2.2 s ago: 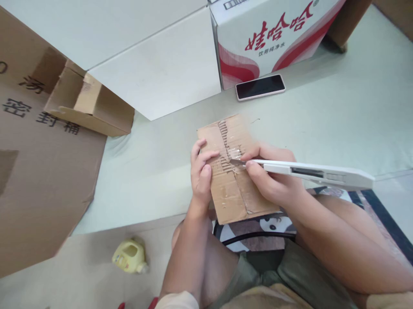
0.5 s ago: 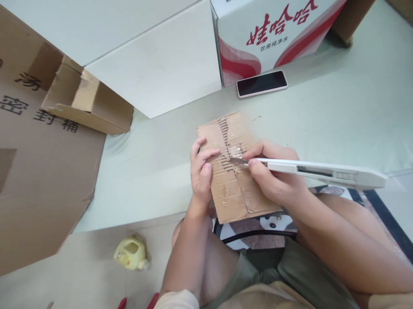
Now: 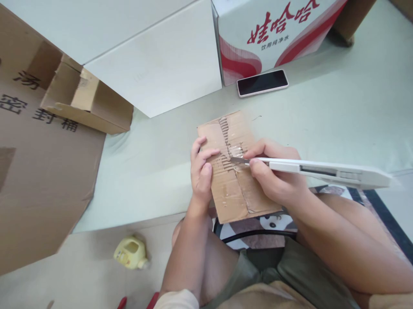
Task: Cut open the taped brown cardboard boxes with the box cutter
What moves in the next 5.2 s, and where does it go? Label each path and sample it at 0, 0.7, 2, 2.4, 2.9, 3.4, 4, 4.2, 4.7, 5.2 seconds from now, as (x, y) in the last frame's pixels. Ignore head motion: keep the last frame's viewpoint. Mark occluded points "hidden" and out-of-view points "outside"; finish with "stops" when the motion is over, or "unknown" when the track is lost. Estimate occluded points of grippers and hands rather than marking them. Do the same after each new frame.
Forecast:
white box cutter: (311, 169) (314, 170) (309, 179) (310, 178) (312, 178) stops

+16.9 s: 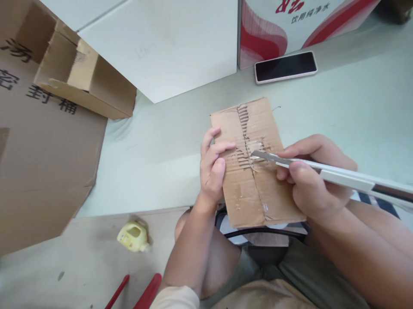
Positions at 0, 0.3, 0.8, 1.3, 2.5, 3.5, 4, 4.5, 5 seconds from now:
white box cutter: (357, 181) (357, 181) (354, 179) (350, 179) (356, 184) (351, 183) (342, 188) (334, 192) (337, 193)

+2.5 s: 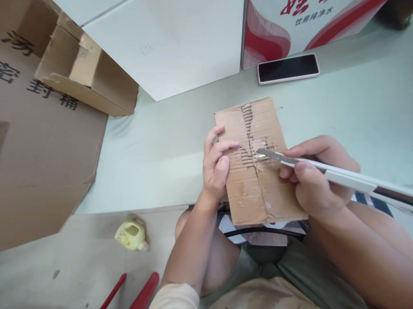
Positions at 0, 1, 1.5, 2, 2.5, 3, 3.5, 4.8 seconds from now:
white box cutter: (358, 182) (354, 181) (344, 186) (336, 190) (339, 191) stops

